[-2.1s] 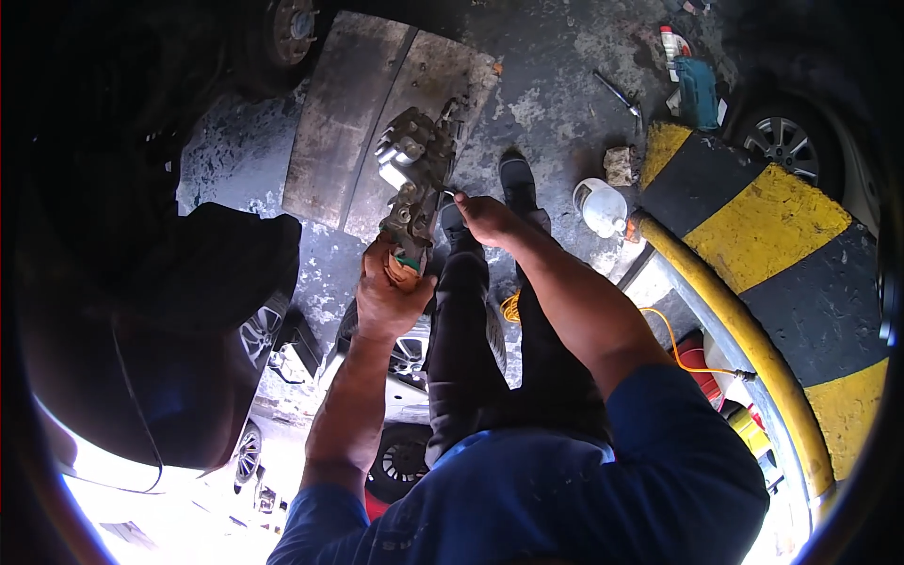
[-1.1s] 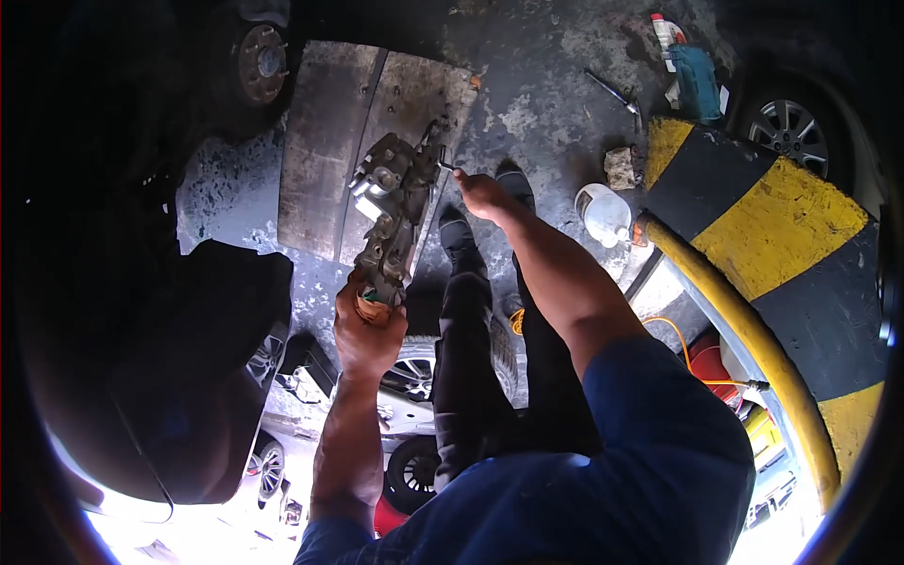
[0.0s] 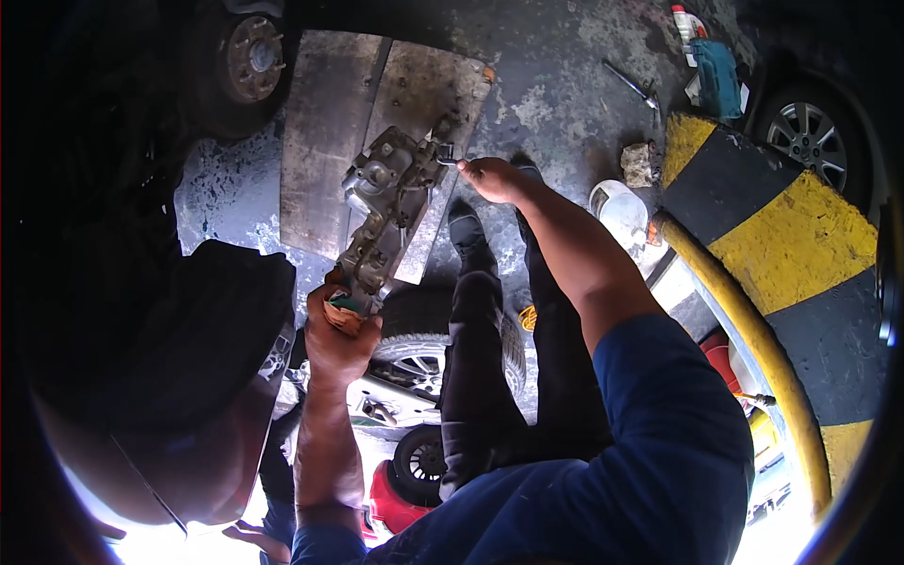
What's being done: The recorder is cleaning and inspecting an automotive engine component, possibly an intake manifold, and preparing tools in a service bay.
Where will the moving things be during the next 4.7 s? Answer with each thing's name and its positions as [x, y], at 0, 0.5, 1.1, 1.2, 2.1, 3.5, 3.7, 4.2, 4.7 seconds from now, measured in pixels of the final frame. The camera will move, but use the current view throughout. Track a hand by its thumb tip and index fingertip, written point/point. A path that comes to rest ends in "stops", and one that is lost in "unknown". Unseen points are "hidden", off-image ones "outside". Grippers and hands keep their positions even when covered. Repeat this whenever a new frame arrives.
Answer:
green, orange, white and blue rag: [345, 312] [349, 314] [362, 313] [356, 311] [380, 303] [404, 317] [395, 308] [383, 313] [375, 312]
small silver ratchet wrench: [451, 161] [447, 161] [460, 157] [469, 153] [427, 248] [442, 265] [434, 258] [439, 219] [438, 212]
left hand: [374, 320]/[339, 289] [377, 321]/[342, 289] [389, 316]/[353, 283] [386, 314]/[348, 284] [401, 313]/[353, 273] [422, 314]/[376, 287] [415, 314]/[370, 281] [404, 315]/[360, 283] [400, 319]/[357, 283]
right hand: [455, 162]/[471, 181] [456, 161]/[468, 180] [468, 155]/[477, 180] [472, 164]/[480, 188] [430, 251]/[449, 259] [444, 266]/[459, 284] [440, 265]/[452, 280] [440, 222]/[465, 247] [439, 216]/[461, 232]

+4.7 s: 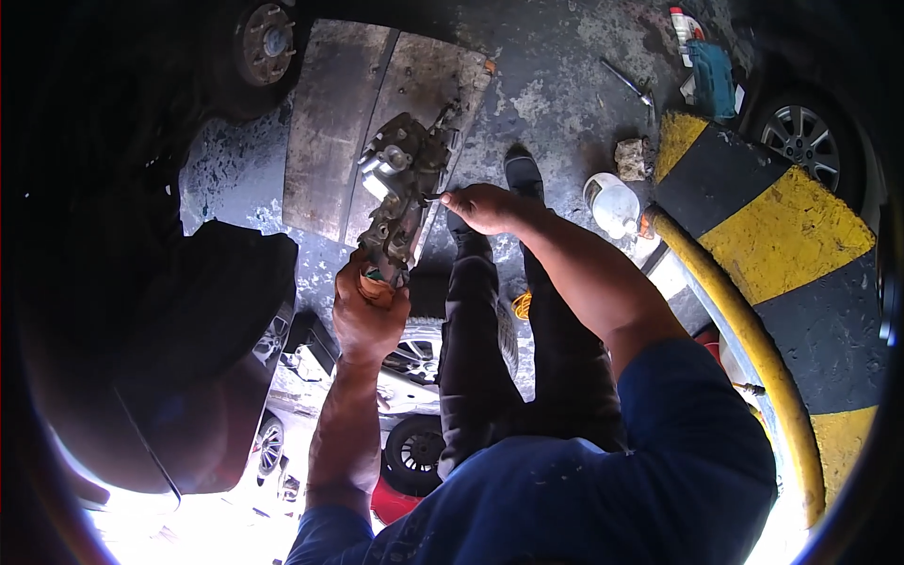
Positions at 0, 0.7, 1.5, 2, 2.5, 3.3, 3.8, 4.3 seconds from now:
aluminium intake manifold: [403, 188] [397, 191] [387, 196] [390, 195] [405, 204] outside outside outside
green, orange, white and blue rag: [376, 287] [379, 294] [362, 303] [376, 307] [366, 326] [417, 525] [342, 563] hidden
small silver ratchet wrench: [435, 196] [432, 206] [438, 153] [439, 153] [484, 141] hidden hidden hidden
left hand: [399, 294]/[359, 259] [403, 294]/[365, 265] [390, 303]/[354, 277] [399, 303]/[364, 279] [406, 334]/[366, 300] [450, 527]/[393, 518] outside/[314, 547] outside/[294, 534]
right hand: [436, 200]/[457, 217] [437, 207]/[454, 225] [444, 152]/[467, 179] [446, 156]/[466, 179] [473, 141]/[481, 171] [429, 442]/[363, 377] outside outside/[259, 558]

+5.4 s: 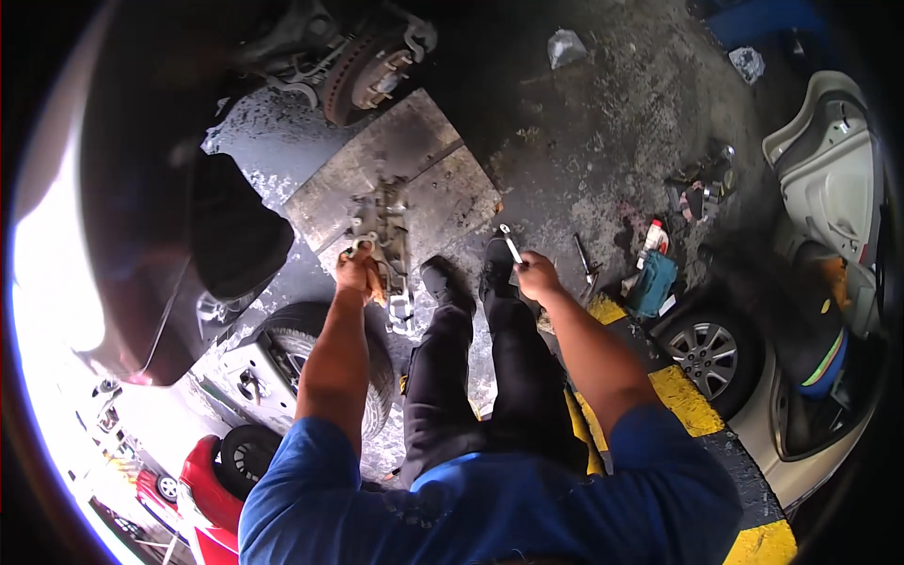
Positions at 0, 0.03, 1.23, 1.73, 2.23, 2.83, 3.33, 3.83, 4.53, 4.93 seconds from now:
aluminium intake manifold: [384, 247] [382, 241] [405, 282] stops
green, orange, white and blue rag: [373, 280] [371, 274] [478, 163] [602, 56] hidden hidden hidden [743, 110] [818, 237] [844, 253]
slim socket driver with dark handle: hidden hidden hidden hidden hidden hidden hidden [765, 103] [776, 290] [826, 292]
left hand: [367, 243]/[363, 254] [363, 239]/[361, 252] [459, 172]/[468, 158] [610, 39]/[597, 38] outside outside outside [761, 100]/[758, 110] [830, 223]/[820, 241] [861, 240]/[846, 271]
right hand: [516, 263]/[518, 262] [508, 257]/[511, 256] [490, 170]/[460, 154] [676, 61]/[652, 58] [674, 118]/[670, 122] [663, 98]/[657, 113] [687, 89]/[680, 101] [747, 122]/[737, 120] [784, 286]/[785, 282] [824, 296]/[824, 294]

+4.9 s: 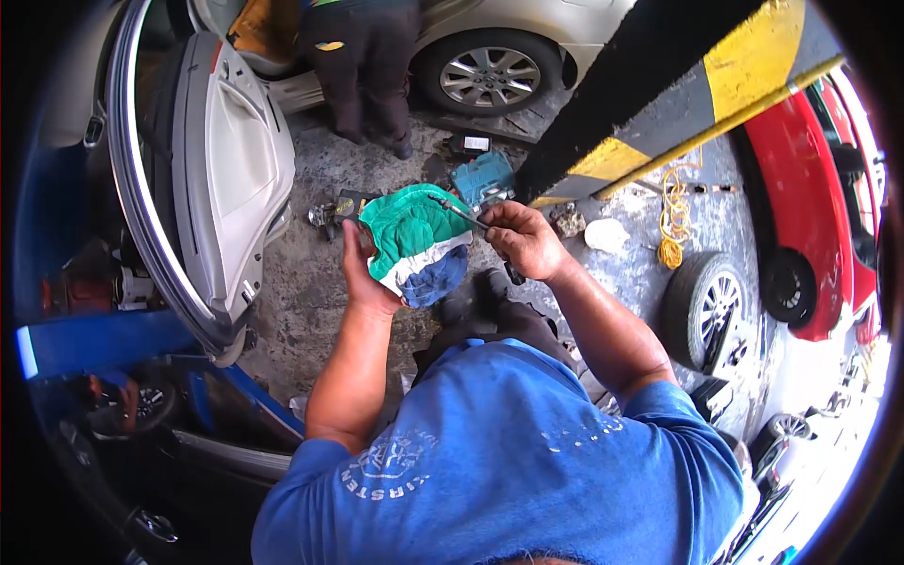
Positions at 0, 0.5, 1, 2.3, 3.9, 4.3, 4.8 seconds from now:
green, orange, white and blue rag: [417, 243] [463, 248] [527, 254] [611, 291] [449, 226] [418, 226] [420, 219]
slim socket driver with dark handle: [477, 226] [507, 249] [566, 255] [587, 309] [429, 209] [400, 212] [403, 205]
left hand: [349, 221]/[404, 201] [420, 215]/[462, 200] [500, 209]/[534, 209] [613, 285]/[603, 288] [444, 219]/[449, 219] [410, 219]/[413, 216] [410, 215]/[414, 210]
right hand: [491, 234]/[481, 225] [515, 261]/[510, 256] [572, 264]/[566, 259] [624, 294]/[624, 289] [504, 212]/[506, 206] [500, 201]/[498, 199] [495, 187]/[496, 188]

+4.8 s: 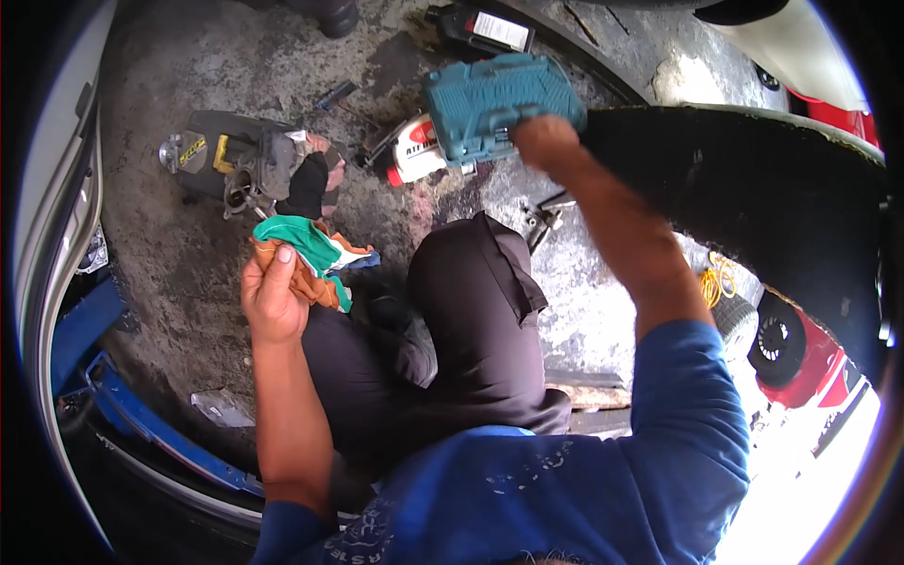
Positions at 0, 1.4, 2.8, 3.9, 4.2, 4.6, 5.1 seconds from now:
green, orange, white and blue rag: [311, 258] [270, 277] [263, 271] [260, 273] [261, 270] [261, 270] [252, 284]
teal socket set case: [501, 107] [491, 95] [492, 99] [486, 102] [490, 117] [499, 110] [478, 110]
left hand: [282, 250]/[295, 225] [221, 277]/[230, 249] [214, 272]/[220, 244] [211, 275]/[219, 247] [212, 270]/[219, 243] [212, 268]/[219, 238] [204, 280]/[210, 250]
right hand: [522, 139]/[520, 140] [516, 7]/[494, 3] [516, 10]/[497, 1] [507, 30]/[495, 18] [527, 96]/[514, 85] [513, 153]/[507, 145] [533, 149]/[529, 145]

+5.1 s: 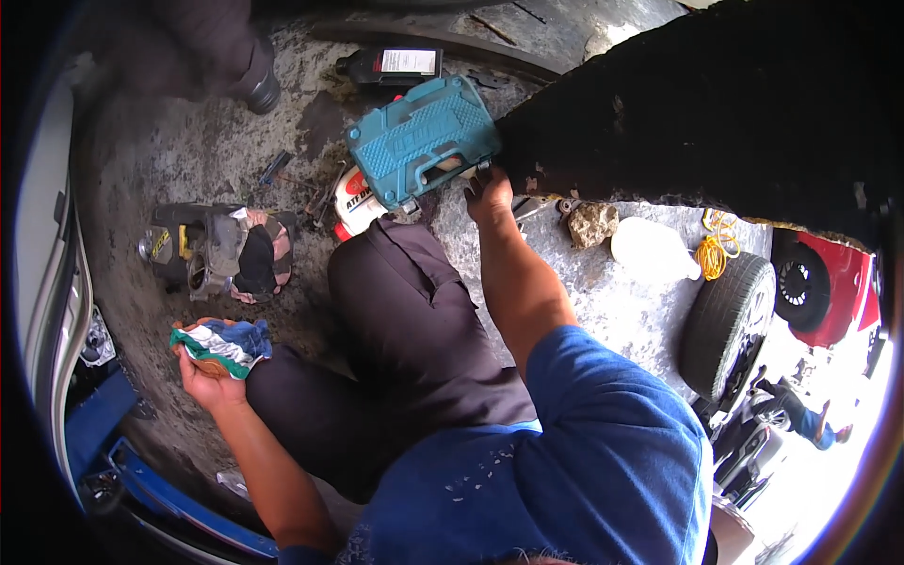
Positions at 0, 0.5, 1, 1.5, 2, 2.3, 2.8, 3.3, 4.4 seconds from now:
green, orange, white and blue rag: [223, 346] [225, 334] [225, 335] [222, 338] [223, 344] [225, 341] [228, 341] [204, 416] hidden
teal socket set case: [422, 141] [436, 136] [437, 135] [435, 135] [429, 137] [432, 135] [429, 136] [292, 143] hidden
left hand: [181, 345]/[181, 317] [184, 334]/[188, 306] [185, 335]/[187, 305] [183, 340]/[186, 313] [184, 346]/[185, 315] [185, 341]/[187, 318] [192, 335]/[198, 309] [189, 421]/[206, 418] unknown
right hand: [490, 167]/[487, 165] [502, 155]/[501, 156] [492, 142]/[506, 144] [431, 208]/[427, 199] [414, 191]/[416, 199] [418, 186]/[423, 200] [425, 171]/[429, 178] [176, 332]/[192, 321] unknown

